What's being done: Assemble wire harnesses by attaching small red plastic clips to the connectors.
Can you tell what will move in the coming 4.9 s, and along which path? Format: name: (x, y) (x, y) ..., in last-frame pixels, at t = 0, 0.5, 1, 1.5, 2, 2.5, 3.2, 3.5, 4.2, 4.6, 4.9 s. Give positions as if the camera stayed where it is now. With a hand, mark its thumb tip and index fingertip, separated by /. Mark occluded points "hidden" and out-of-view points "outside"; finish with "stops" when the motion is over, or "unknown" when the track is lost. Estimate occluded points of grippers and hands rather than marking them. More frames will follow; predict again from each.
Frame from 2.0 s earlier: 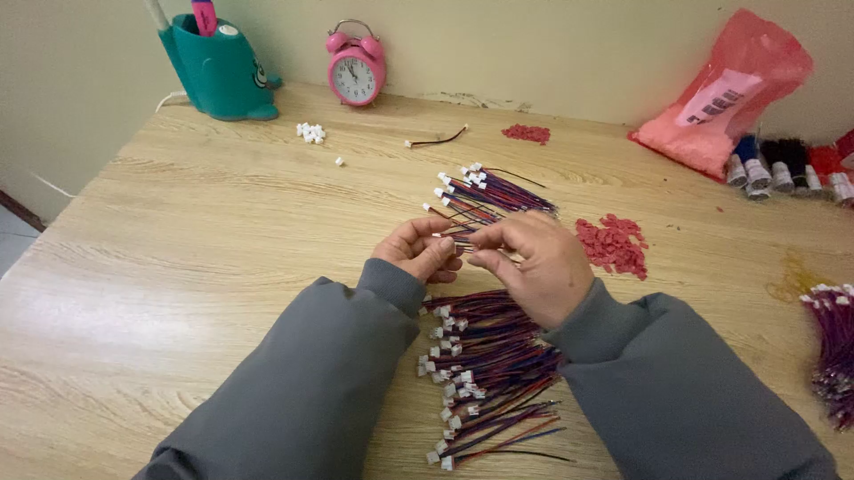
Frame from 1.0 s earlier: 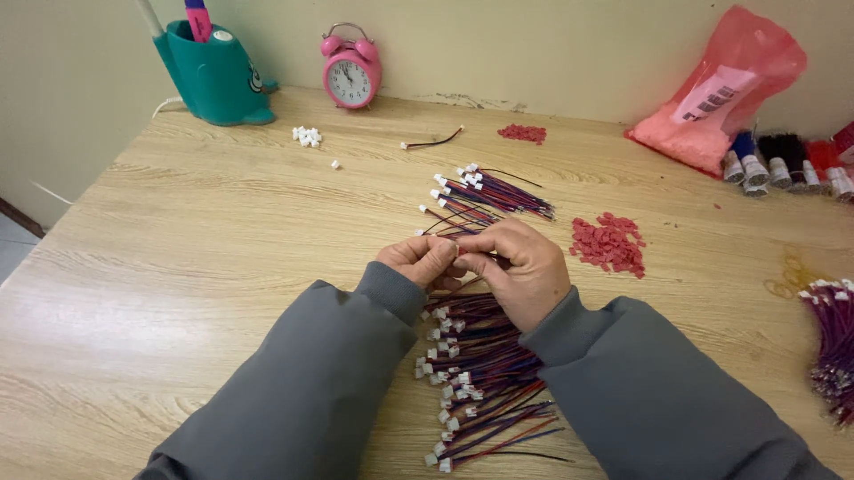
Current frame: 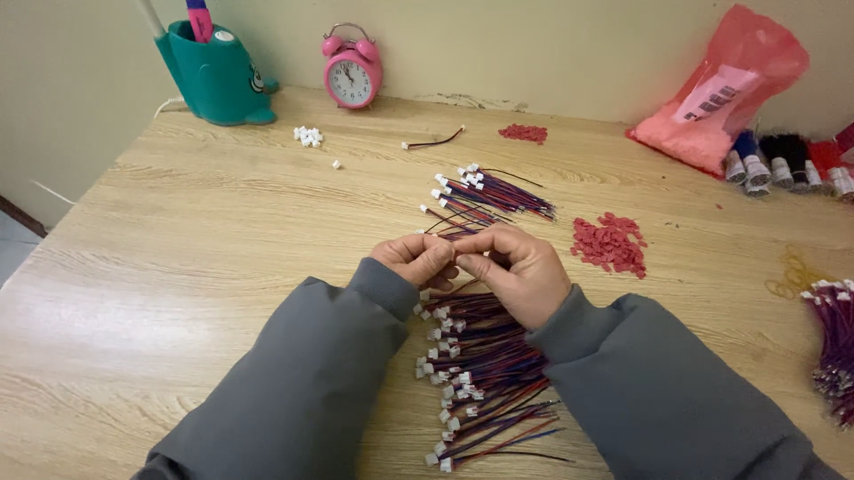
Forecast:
wire harness with white connector: (450, 219) (450, 219) (450, 219) (450, 219) (450, 219) (450, 219) (450, 219) (450, 219) (444, 223) (433, 202) (433, 198)
left hand: (450, 248)/(452, 253) (453, 255)/(456, 259) (453, 251)/(457, 259) (456, 251)/(459, 260) (454, 251)/(455, 260) (455, 251)/(460, 261) (464, 252)/(463, 263) (435, 231)/(437, 232) (413, 244)/(404, 237) (407, 233)/(404, 227) (417, 221)/(415, 208)
right hand: (456, 256)/(454, 246) (453, 267)/(458, 260) (454, 267)/(458, 256) (456, 260)/(459, 252) (462, 262)/(463, 259) (462, 263)/(466, 260) (464, 259)/(469, 252) (474, 257)/(471, 251) (564, 238)/(562, 230) (570, 253)/(574, 251) (575, 225)/(581, 230)

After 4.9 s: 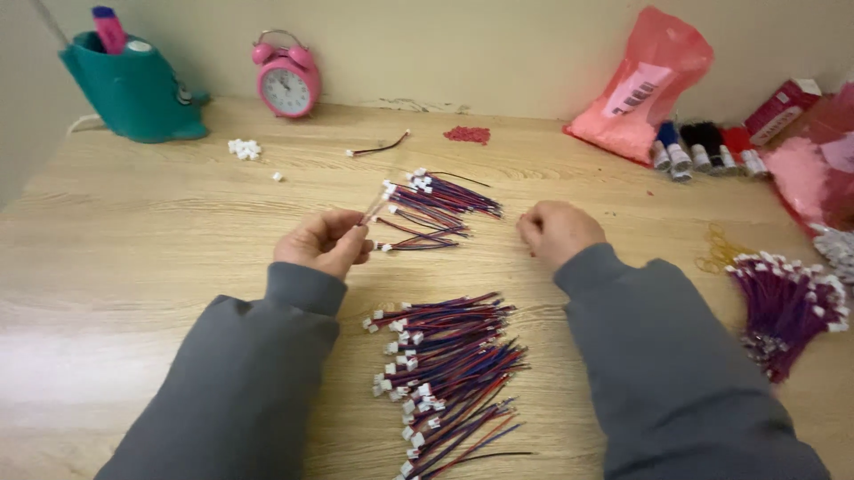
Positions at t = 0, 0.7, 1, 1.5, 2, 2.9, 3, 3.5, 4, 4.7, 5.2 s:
wire harness with white connector: (375, 207) (410, 247) (428, 245) (421, 246) (426, 253) (407, 254) (409, 254) (414, 251) (441, 290) stops
wire harness with white connector: (422, 245) hidden hidden hidden hidden hidden hidden hidden (419, 245) (382, 209) (378, 209)
left hand: (364, 230)/(361, 218) (399, 249)/(403, 239) (397, 246)/(398, 236) (395, 244)/(393, 232) (394, 248)/(398, 255) (395, 253)/(395, 264) (398, 254)/(398, 265) (397, 252)/(399, 262) (392, 260)/(391, 242) (365, 222)/(364, 219) (366, 225)/(366, 221)
right hand: (520, 222)/(526, 226) (418, 272)/(417, 251) (404, 250)/(404, 239) (399, 248)/(398, 238) (398, 252)/(395, 245) (394, 263)/(394, 250) (394, 261)/(393, 247) (401, 256)/(407, 247) (489, 214)/(487, 214) (540, 252)/(533, 248) (526, 251)/(534, 254)

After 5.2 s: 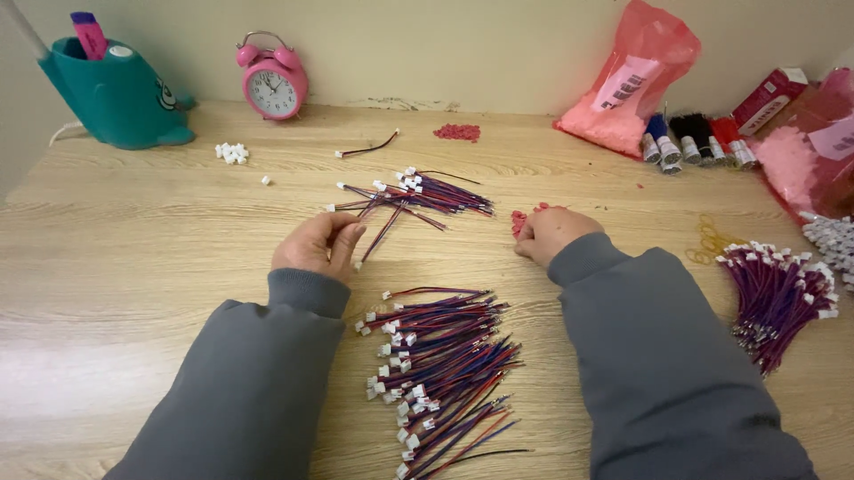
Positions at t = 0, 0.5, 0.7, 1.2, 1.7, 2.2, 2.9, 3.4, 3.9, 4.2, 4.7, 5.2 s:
wire harness with white connector: (368, 209) (389, 222) (401, 236) (404, 249) (424, 253) (425, 255) (407, 264) (409, 259) (431, 287) stops
wire harness with white connector: hidden hidden (380, 219) (380, 219) (380, 219) (380, 219) (380, 219) (380, 219) (381, 236) (374, 223) (399, 237) (405, 249)
left hand: (356, 226)/(356, 222) (374, 237)/(372, 224) (386, 246)/(384, 230) (398, 253)/(392, 230) (396, 252)/(394, 229) (395, 255)/(399, 261) (399, 257)/(402, 264) (401, 258)/(398, 257) (365, 261)/(359, 252) (350, 241)/(347, 234) (357, 236)/(360, 232) (375, 250)/(374, 234)
right hand: (518, 247)/(526, 250) (478, 214)/(478, 210) (433, 247)/(424, 235) (415, 248)/(409, 239) (402, 255)/(397, 247) (400, 257)/(393, 248) (396, 271)/(396, 254) (401, 262)/(408, 248) (508, 214)/(507, 208) (521, 241)/(521, 234) (517, 238)/(515, 234) (506, 236)/(516, 242)

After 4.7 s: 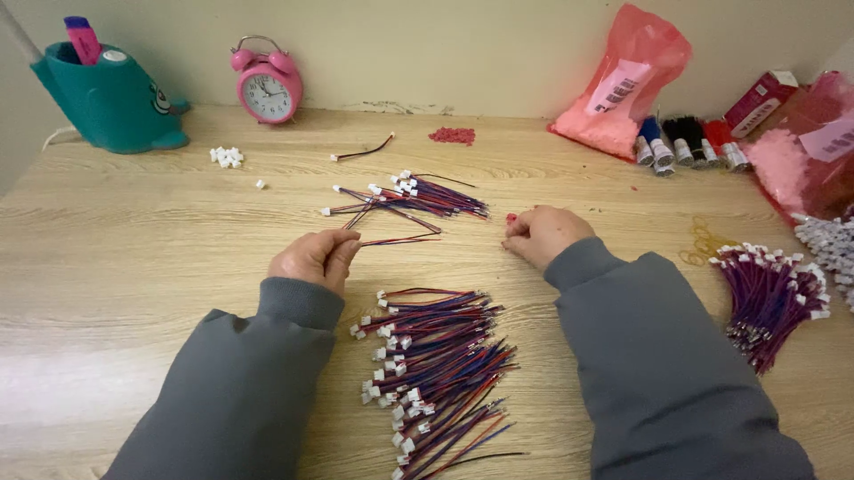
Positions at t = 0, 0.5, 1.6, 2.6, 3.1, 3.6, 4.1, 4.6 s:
wire harness with white connector: (392, 241) (399, 252) (418, 259) (422, 265) (403, 270) (408, 275) (427, 289) (427, 289)
wire harness with white connector: (358, 217) (358, 217) (358, 217) (358, 217) (358, 217) (358, 217) (346, 228) (349, 234)
left hand: (351, 240)/(355, 236) (370, 254)/(368, 237) (396, 259)/(392, 238) (395, 260)/(400, 268) (390, 264)/(395, 265) (402, 275)/(401, 275) (339, 259)/(323, 225) (316, 253)/(311, 248)
right hand: (512, 241)/(509, 237) (501, 239)/(510, 245) (396, 264)/(398, 255) (394, 269)/(393, 256) (393, 272)/(394, 255) (402, 276)/(412, 263) (463, 224)/(455, 216) (536, 240)/(520, 242)

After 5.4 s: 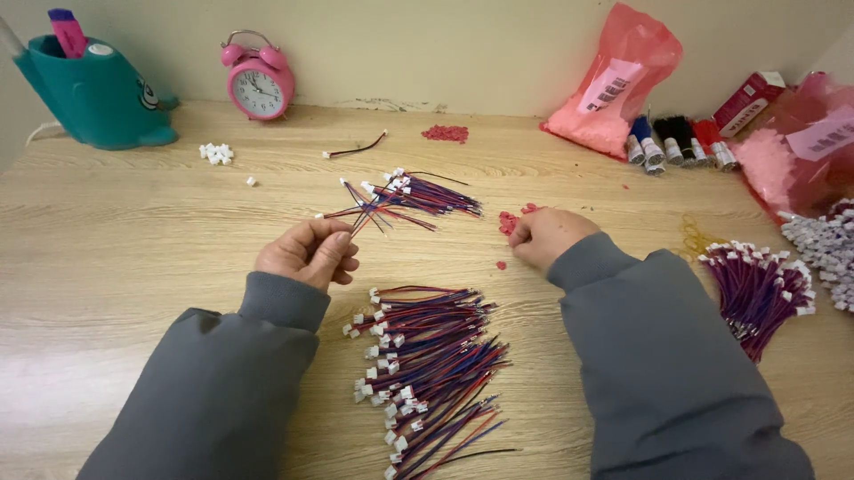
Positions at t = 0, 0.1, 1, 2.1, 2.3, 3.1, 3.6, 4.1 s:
wire harness with white connector: (362, 221) (368, 221) (375, 225) (378, 227) (379, 227) (394, 234) (391, 236) (382, 246)
small red plastic clip: hidden hidden hidden (466, 253) (466, 253) (430, 248) (400, 244) (380, 242)
left hand: (345, 233)/(349, 229) (356, 239)/(355, 231) (362, 244)/(362, 234) (364, 246)/(364, 234) (366, 246)/(365, 234) (366, 251)/(369, 238) (369, 248)/(372, 237) (372, 249)/(378, 239)
right hand: (520, 252)/(518, 251) (511, 266)/(511, 260) (497, 237)/(501, 237) (496, 229)/(490, 222) (477, 246)/(473, 236) (450, 252)/(461, 255) (411, 257)/(406, 244) (387, 249)/(385, 234)

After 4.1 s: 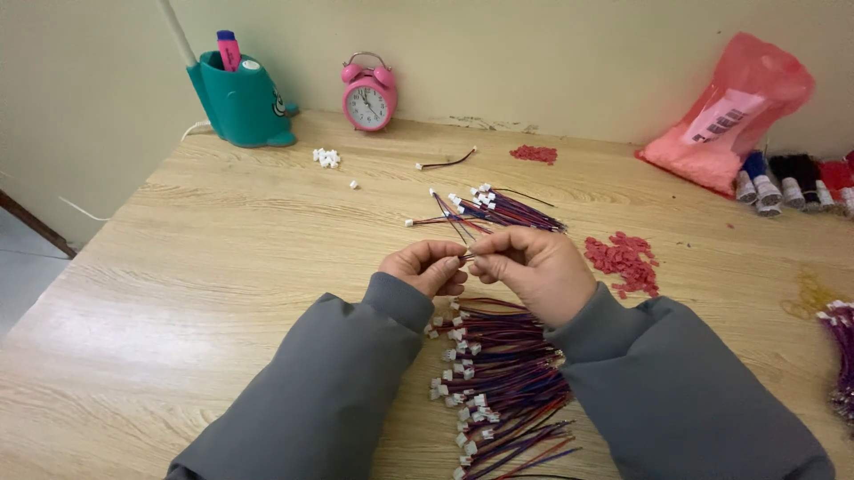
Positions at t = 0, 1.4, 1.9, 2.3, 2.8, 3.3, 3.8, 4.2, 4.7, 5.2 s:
wire harness with white connector: (471, 257) (488, 269) (470, 276) (471, 271) (482, 268) (473, 264) (484, 260) (477, 258) (467, 252) (457, 227)
small red plastic clip: (470, 253) hidden hidden hidden hidden hidden (488, 241) (480, 245) hidden hidden
left hand: (455, 259)/(461, 250) (458, 268)/(454, 245) (463, 274)/(462, 254) (469, 272)/(465, 250) (456, 258)/(452, 236) (463, 262)/(455, 238) (453, 258)/(458, 247) (453, 259)/(458, 248) (444, 250)/(445, 239) (419, 232)/(420, 220)
right hand: (475, 261)/(474, 246) (464, 273)/(462, 265) (467, 275)/(468, 265) (465, 271)/(471, 260) (465, 259)/(462, 254) (470, 261)/(471, 255) (488, 246)/(488, 230) (483, 253)/(485, 237) (487, 260)/(481, 247) (448, 327)/(448, 315)

